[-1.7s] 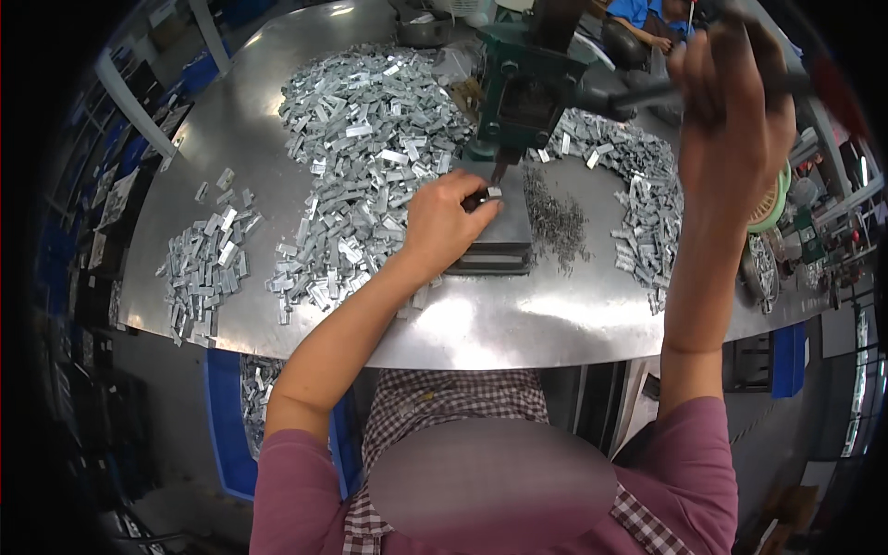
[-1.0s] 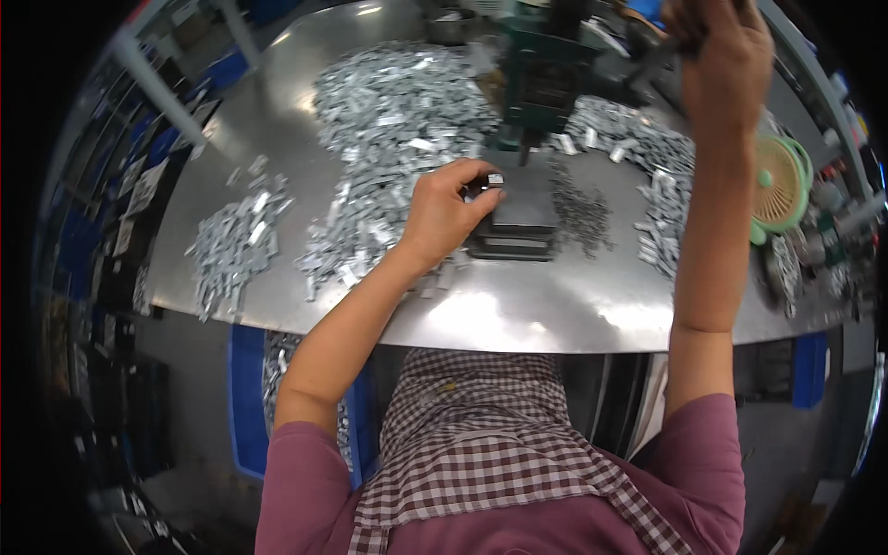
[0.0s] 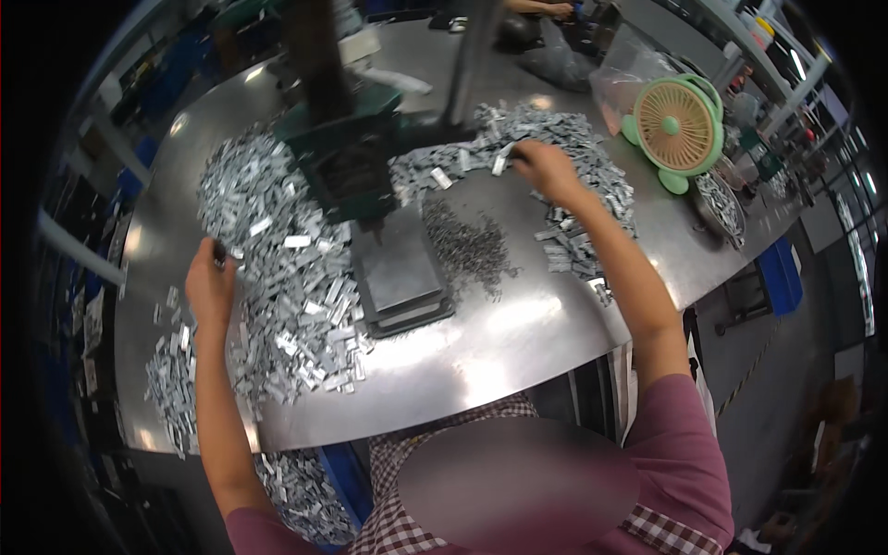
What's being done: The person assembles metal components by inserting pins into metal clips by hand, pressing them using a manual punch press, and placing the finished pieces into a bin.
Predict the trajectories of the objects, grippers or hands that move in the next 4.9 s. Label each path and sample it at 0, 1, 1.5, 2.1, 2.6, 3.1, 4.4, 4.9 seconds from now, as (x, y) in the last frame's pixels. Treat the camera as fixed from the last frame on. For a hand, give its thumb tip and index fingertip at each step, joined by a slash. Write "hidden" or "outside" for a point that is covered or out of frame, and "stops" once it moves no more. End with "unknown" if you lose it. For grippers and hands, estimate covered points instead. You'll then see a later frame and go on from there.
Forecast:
press lever with red knob: (475, 49) (475, 49) (475, 49) (475, 49) (475, 49) (475, 49) (554, 79) (484, 40)
silver metal clip: (222, 255) (420, 360) (417, 337) (424, 332) (397, 281) (400, 267) (384, 246) (369, 257)
flat metal insert: (511, 155) (513, 308) (507, 336) (439, 338) hidden hidden hidden hidden
left hand: (228, 259)/(218, 253) (411, 366)/(413, 355) (421, 349)/(422, 318) (427, 348)/(428, 325) (399, 291)/(395, 276) (402, 282)/(395, 266) (389, 252)/(378, 241) (376, 276)/(365, 236)
right hand: (514, 165)/(516, 155) (521, 318)/(517, 295) (517, 344)/(508, 325) (447, 342)/(443, 313) (463, 200)/(463, 192) (419, 251)/(416, 247) (540, 91)/(551, 5) (498, 195)/(497, 183)

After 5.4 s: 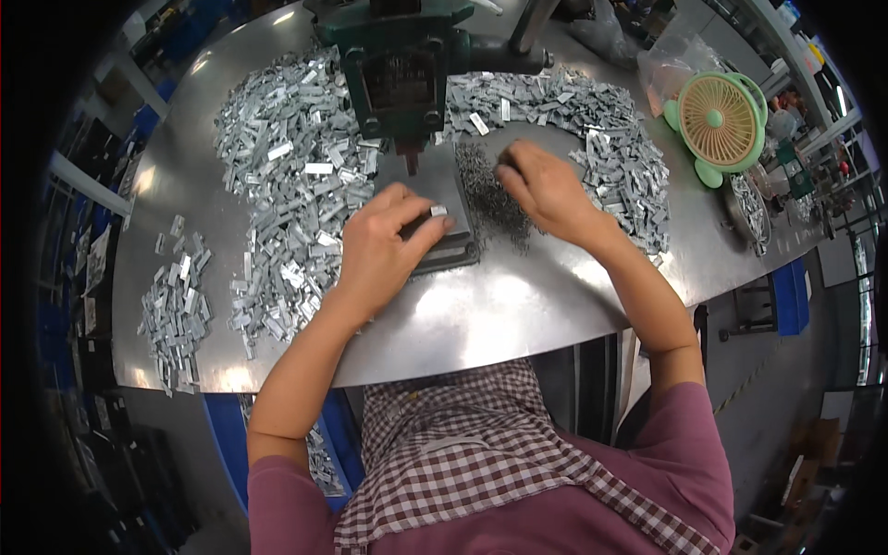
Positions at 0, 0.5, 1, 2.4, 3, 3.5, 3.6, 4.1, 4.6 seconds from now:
press lever with red knob: (538, 11) (538, 11) (538, 11) outside outside stops
silver metal clip: hidden hidden hidden hidden (282, 220) (387, 323) (403, 320) (444, 309) (457, 268)
flat metal insert: hidden hidden hidden hidden hidden hidden hidden (566, 258) (484, 270)
left hand: (441, 224)/(431, 212) (443, 230)/(434, 215) (442, 216)/(431, 202) (233, 258)/(224, 253) (281, 223)/(278, 215) (385, 320)/(395, 304) (395, 320)/(408, 304) (439, 308)/(451, 295) (461, 276)/(467, 247)
right hand: (504, 172)/(511, 164) (458, 212)/(458, 195) (475, 213)/(449, 193) outside (582, 164)/(576, 156) (556, 153)/(554, 150) (559, 151)/(559, 145) (573, 264)/(567, 247) (499, 280)/(498, 258)

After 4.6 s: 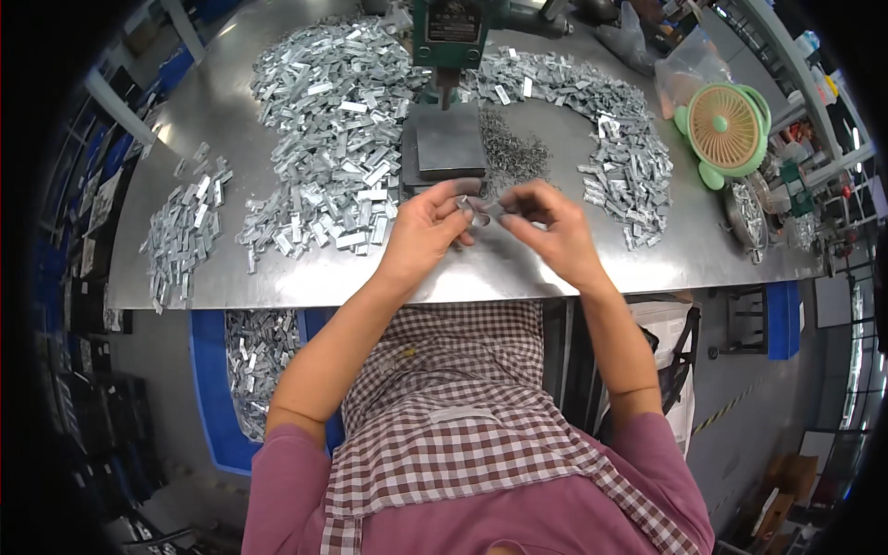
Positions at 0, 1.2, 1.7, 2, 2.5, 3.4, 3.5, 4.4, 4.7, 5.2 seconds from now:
press lever with red knob: (551, 1) (551, 1) (551, 1) (551, 1) (551, 1) (551, 1) (551, 1) (551, 1) (551, 1) (595, 5)
silver metal clip: (468, 205) (450, 187) (456, 147) (461, 167) (450, 163) (461, 147) (466, 150) (469, 152) (458, 147) (446, 130)
left hand: (472, 211)/(480, 188) (453, 193)/(457, 174) (465, 156)/(456, 143) (473, 178)/(472, 151) (457, 169)/(466, 154) (463, 162)/(458, 147) (468, 164)/(460, 148) (468, 164)/(465, 147) (463, 155)/(457, 145) (449, 139)/(434, 129)
right hand: (507, 221)/(507, 201) (545, 184)/(550, 166) (473, 182)/(481, 152) (475, 189)/(485, 167) (496, 193)/(509, 168) (494, 140)/(492, 125) (486, 149)/(481, 133) (488, 146)/(481, 127) (483, 153)/(473, 139) (618, 10)/outside

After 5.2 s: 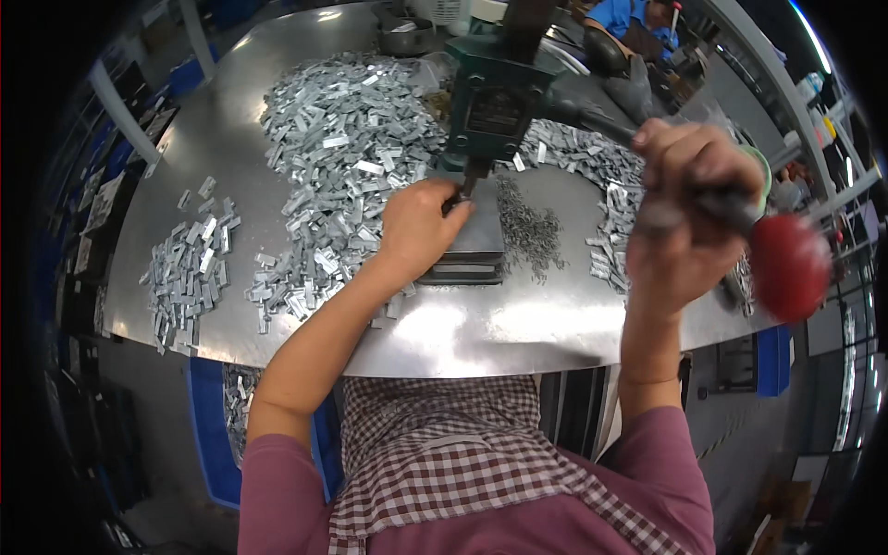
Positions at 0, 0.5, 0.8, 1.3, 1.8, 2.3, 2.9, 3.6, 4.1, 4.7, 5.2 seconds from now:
press lever with red knob: (659, 155) (623, 65) (623, 65) (623, 65) (623, 65) (623, 65) (674, 49) (613, 28) (628, 50) hidden hidden
silver metal clip: (463, 200) (439, 222) (463, 233) (477, 228) (478, 231) (478, 226) (465, 202) hidden hidden hidden hidden
left hand: (467, 211)/(451, 197) (448, 239)/(445, 208) (467, 253)/(464, 234) (479, 243)/(471, 225) (477, 244)/(468, 227) (476, 241)/(468, 222) (467, 215)/(455, 202) (252, 214)/(248, 200) (186, 250)/(181, 218) (464, 479)/(478, 452) (428, 514)/(432, 494)
right hand: (677, 158)/(711, 105) (534, 189)/(535, 179) (534, 187)/(539, 184) (511, 224)/(507, 214) (498, 229)/(496, 203) (498, 235)/(492, 216) (745, 86)/(735, 35) outside outside unknown

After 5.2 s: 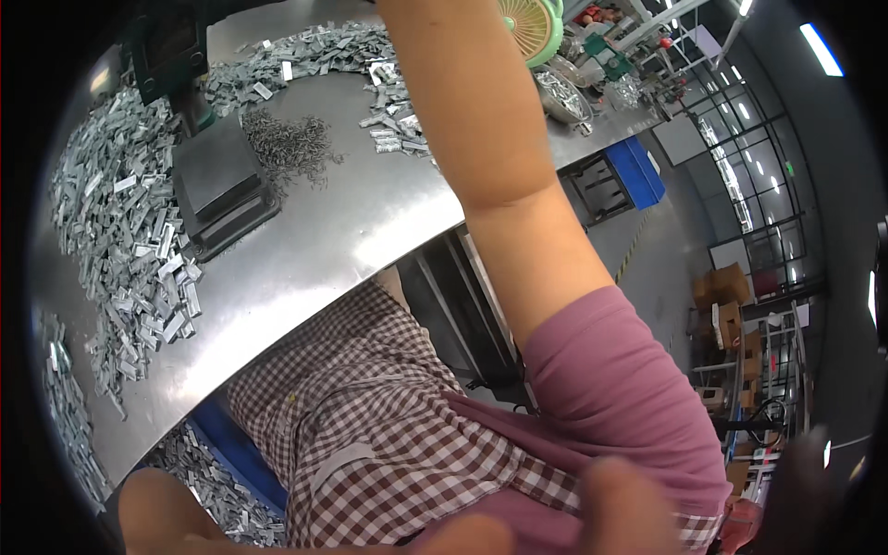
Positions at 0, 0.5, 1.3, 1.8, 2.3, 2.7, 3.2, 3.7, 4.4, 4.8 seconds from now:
silver metal clip: hidden hidden (105, 370) (91, 316) (275, 246) (264, 233) (225, 216) (226, 166) (231, 162) (212, 157)
flat metal insert: hidden hidden hidden (362, 195) (300, 247) (272, 240) hidden hidden hidden hidden
left hand: (332, 513)/(318, 487) outside (113, 382)/(99, 368) (98, 327)/(88, 313) (277, 248)/(270, 221) (268, 247)/(262, 207) (220, 211)/(235, 201) (222, 180)/(218, 168) (231, 175)/(225, 160) (212, 169)/(200, 159)

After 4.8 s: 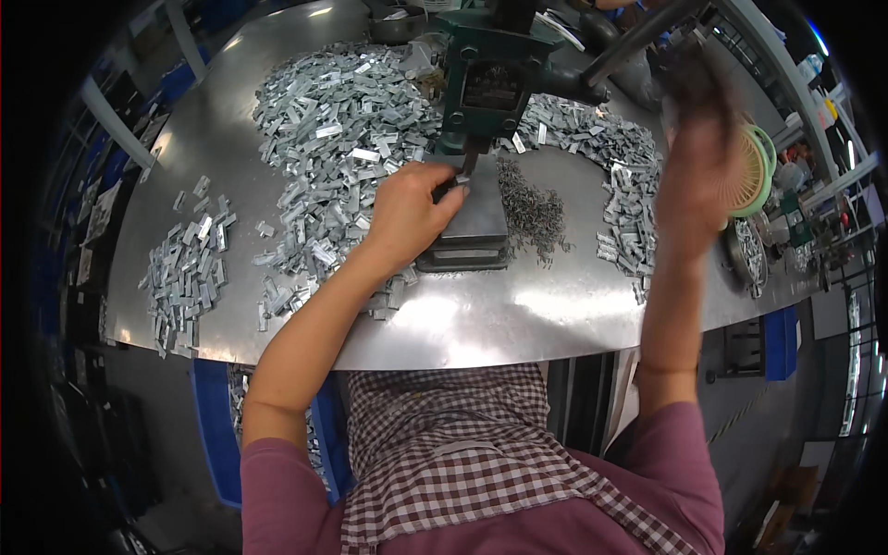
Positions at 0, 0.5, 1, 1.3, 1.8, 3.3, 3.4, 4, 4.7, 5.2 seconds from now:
press lever with red knob: (652, 28) (639, 42) stops
silver metal clip: (462, 180) (432, 173) (454, 214) (485, 207) (487, 202) (492, 198) (492, 198) (479, 209) (463, 196) (452, 187)
left hand: (460, 192)/(450, 174) (437, 179)/(426, 145) (465, 232)/(465, 222) (489, 224)/(488, 207) (487, 212)/(480, 199) (486, 215)/(478, 200) (490, 215)/(481, 200) (485, 224)/(474, 207) (461, 206)/(447, 201) (460, 198)/(455, 185)
right hand: (677, 103)/(691, 62) (609, 114)/(619, 83) (541, 207)/(534, 194) (549, 216)/(542, 205) (550, 220)/(538, 207) (525, 211)/(521, 195) (524, 204)/(518, 189) (501, 205)/(497, 181) (479, 237)/(477, 213) (591, 282)/(612, 266)

